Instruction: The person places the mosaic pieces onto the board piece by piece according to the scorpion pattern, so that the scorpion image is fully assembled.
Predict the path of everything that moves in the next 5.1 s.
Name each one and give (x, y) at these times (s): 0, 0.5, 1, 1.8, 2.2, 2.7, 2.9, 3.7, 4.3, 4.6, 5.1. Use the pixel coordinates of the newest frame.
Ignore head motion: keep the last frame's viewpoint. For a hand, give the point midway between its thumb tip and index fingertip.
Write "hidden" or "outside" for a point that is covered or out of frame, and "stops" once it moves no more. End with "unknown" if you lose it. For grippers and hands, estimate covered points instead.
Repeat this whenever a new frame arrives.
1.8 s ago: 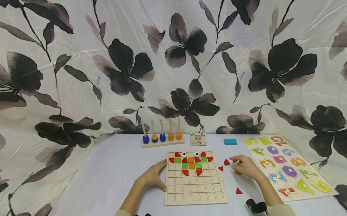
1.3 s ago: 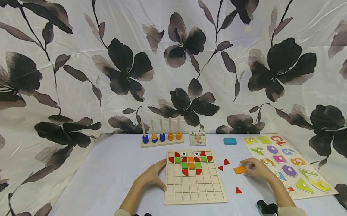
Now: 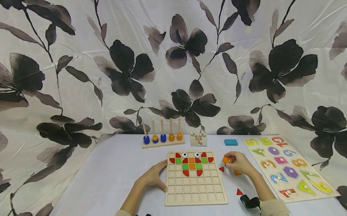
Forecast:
orange square mosaic tile: (226, 160) (201, 162) (192, 169) (193, 173) stops
orange square mosaic tile: (237, 172) (237, 172) (237, 172) (237, 172) (237, 172) (237, 172) (238, 171) (228, 165) (209, 165) (199, 169) (193, 178)
right hand: (219, 160) (195, 162) (185, 169) (191, 171) (215, 162) (229, 168) (230, 171) (220, 164) (202, 165) (192, 169) (186, 178)

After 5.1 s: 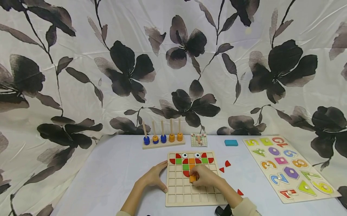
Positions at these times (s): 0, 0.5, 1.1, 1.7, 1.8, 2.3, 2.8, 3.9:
red quarter-circle mosaic tile: (227, 164) (227, 164) (227, 164) (227, 164) (227, 163) (230, 164) (232, 162) (208, 173)
right hand: (186, 178) (187, 179) (200, 169) (221, 159) (221, 161) (224, 165) (223, 164) (200, 168)

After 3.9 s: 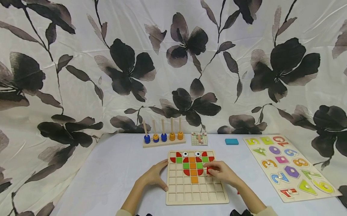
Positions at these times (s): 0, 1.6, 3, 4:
red quarter-circle mosaic tile: (209, 172) (194, 187) stops
right hand: (200, 167) (186, 186) (212, 175) (217, 170)

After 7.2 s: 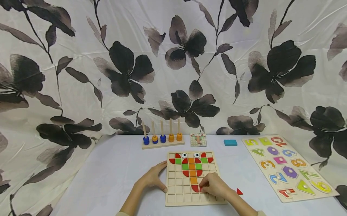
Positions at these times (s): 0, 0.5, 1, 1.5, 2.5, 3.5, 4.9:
red triangle mosaic tile: (239, 192) (239, 192) (239, 192) (239, 192) (239, 191) (225, 185) (202, 194)
right hand: (194, 188) (196, 188) (196, 188) (198, 187) (230, 191) (217, 186) (194, 196)

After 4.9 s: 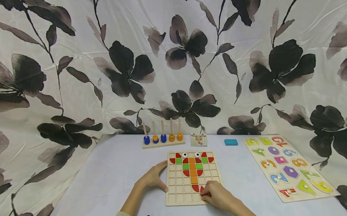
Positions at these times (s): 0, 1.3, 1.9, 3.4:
right hand: (195, 196) (196, 196) (196, 195) (195, 187)

